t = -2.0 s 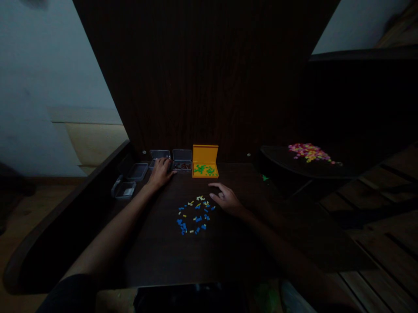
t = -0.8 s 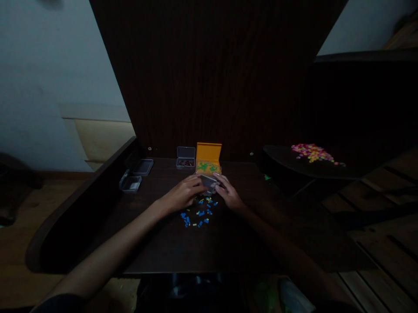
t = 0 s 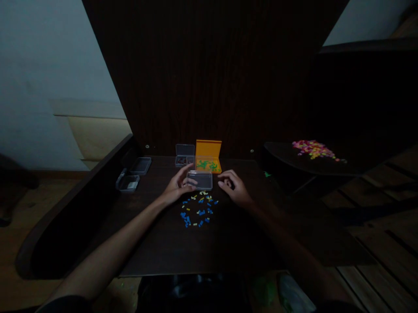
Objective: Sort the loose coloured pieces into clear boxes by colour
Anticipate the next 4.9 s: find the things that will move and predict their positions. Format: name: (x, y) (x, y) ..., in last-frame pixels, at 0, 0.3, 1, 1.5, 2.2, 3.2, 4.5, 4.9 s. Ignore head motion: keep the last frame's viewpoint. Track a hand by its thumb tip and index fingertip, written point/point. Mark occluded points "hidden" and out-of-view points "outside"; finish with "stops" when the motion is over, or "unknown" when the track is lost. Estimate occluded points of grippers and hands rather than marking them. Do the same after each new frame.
clear plastic box with hinged lid: (201, 177) (189, 170) (192, 174) (193, 175) (200, 183) (190, 173) stops
small blue piece: (216, 203) (216, 203) (214, 203) (215, 195) (203, 183) (193, 176) stops
left hand: (196, 189)/(194, 165) (188, 182)/(181, 160) (190, 182)/(183, 162) (192, 185)/(186, 163) (199, 192)/(194, 168) (190, 183)/(183, 162) stops
right hand: (219, 184)/(216, 179) (215, 205)/(210, 201) (214, 204)/(213, 207) (215, 193)/(214, 195) (204, 181)/(198, 181) (209, 198)/(207, 197) (203, 204)/(198, 204) (202, 203)/(197, 202)

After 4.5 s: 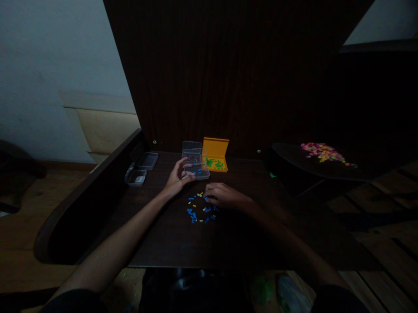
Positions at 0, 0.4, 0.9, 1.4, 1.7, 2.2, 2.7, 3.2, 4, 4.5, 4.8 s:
clear plastic box with hinged lid: (197, 170) (196, 169) (197, 170) (203, 176) (204, 179) (198, 175) (192, 167) (192, 167) (199, 177) stops
pinch of blue pieces: (206, 199) (206, 197) (207, 196) (210, 178) (210, 181) hidden hidden hidden hidden hidden hidden
small blue piece: (191, 199) (191, 199) (191, 199) (191, 199) (191, 199) (191, 199) (191, 199) (191, 199) (200, 175) (202, 180) hidden
left hand: (195, 178)/(188, 159) (195, 178)/(188, 159) (196, 179)/(189, 160) (201, 187)/(197, 164) (201, 188)/(198, 165) (199, 185)/(195, 163) (191, 177)/(185, 158) (192, 178)/(186, 159) (199, 186)/(196, 164) stops
right hand: (208, 201)/(203, 201) (207, 200)/(202, 199) (208, 197)/(204, 198) (211, 178)/(207, 178) (210, 178)/(205, 178) (205, 180)/(199, 180) (195, 201)/(187, 197) (193, 199)/(190, 199) (200, 174)/(198, 175) (203, 175)/(197, 174) (213, 193)/(208, 194)

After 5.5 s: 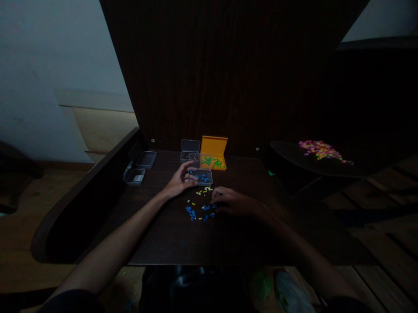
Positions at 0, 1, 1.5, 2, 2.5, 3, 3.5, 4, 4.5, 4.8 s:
bunch of blue pieces: (213, 205) (217, 199) (219, 200) (221, 201) (220, 202) (219, 201) (219, 200) (218, 200) (220, 192) (210, 177)
right hand: (217, 210)/(210, 208) (218, 198)/(216, 201) (223, 200)/(214, 200) (225, 208)/(218, 204) (222, 203)/(216, 204) (228, 203)/(218, 204) (225, 200)/(218, 202) (226, 202)/(217, 203) (221, 191)/(217, 195) (212, 177)/(209, 179)

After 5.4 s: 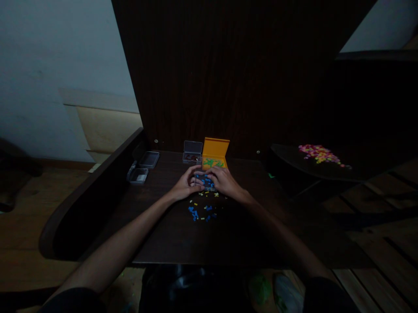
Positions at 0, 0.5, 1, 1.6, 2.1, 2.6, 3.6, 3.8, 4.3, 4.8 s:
clear plastic box with hinged lid: (205, 181) (202, 177) (204, 176) (204, 176) (203, 174) (203, 175) (196, 170) (190, 162) (184, 160) (189, 162)
pinch of blue pieces: (208, 208) (208, 208) (208, 208) (210, 207) (211, 202) (211, 178) (200, 173) hidden hidden hidden
left hand: (204, 189)/(201, 167) (203, 188)/(200, 166) (202, 186)/(198, 165) (202, 186)/(198, 165) (201, 185)/(197, 164) (202, 185)/(198, 165) (195, 178)/(191, 160) (188, 173)/(183, 156) (182, 170)/(177, 154) (187, 173)/(183, 157)
right hand: (208, 176)/(204, 177) (210, 180)/(203, 179) (210, 212)/(204, 206) (212, 208)/(209, 210) (212, 204)/(210, 203) (211, 180)/(210, 179) (204, 172)/(198, 173) (195, 185)/(190, 185) (182, 189)/(179, 187) (189, 188)/(186, 188)

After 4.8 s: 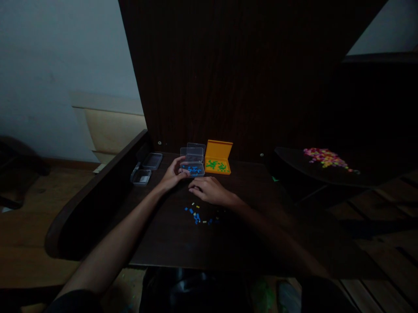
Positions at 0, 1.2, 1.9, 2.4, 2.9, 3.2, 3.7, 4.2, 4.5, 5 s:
clear plastic box with hinged lid: (192, 164) (205, 178) stops
bunch of blue pieces: (212, 220) (211, 221) (211, 222) (216, 216) (217, 218) (218, 218) (226, 214) stops
left hand: (189, 175)/(186, 158) (201, 187)/(200, 168) stops
right hand: (191, 190)/(189, 190) (213, 229)/(208, 217) (211, 224)/(208, 223) (218, 214)/(215, 215) (223, 221)/(216, 223) (223, 218)/(217, 222) (229, 213)/(227, 216) (226, 215)/(222, 218) (229, 213)/(222, 216) (226, 210)/(223, 215)

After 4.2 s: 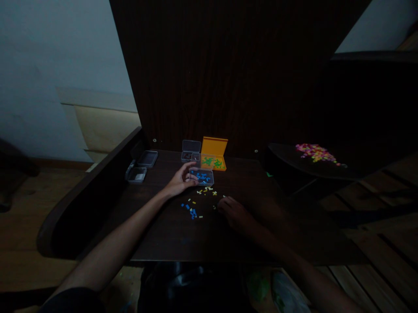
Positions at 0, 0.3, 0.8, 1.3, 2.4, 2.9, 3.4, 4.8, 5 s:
bunch of blue pieces: (221, 209) (221, 208) (220, 207) (220, 204) (221, 190) (208, 181) hidden hidden hidden
right hand: (222, 210)/(218, 213) (225, 208)/(217, 212) (221, 205)/(218, 210) (221, 203)/(219, 208) (220, 187)/(219, 189) (210, 178)/(206, 178) (226, 200)/(219, 200) (197, 203)/(196, 199) (189, 222)/(196, 208)

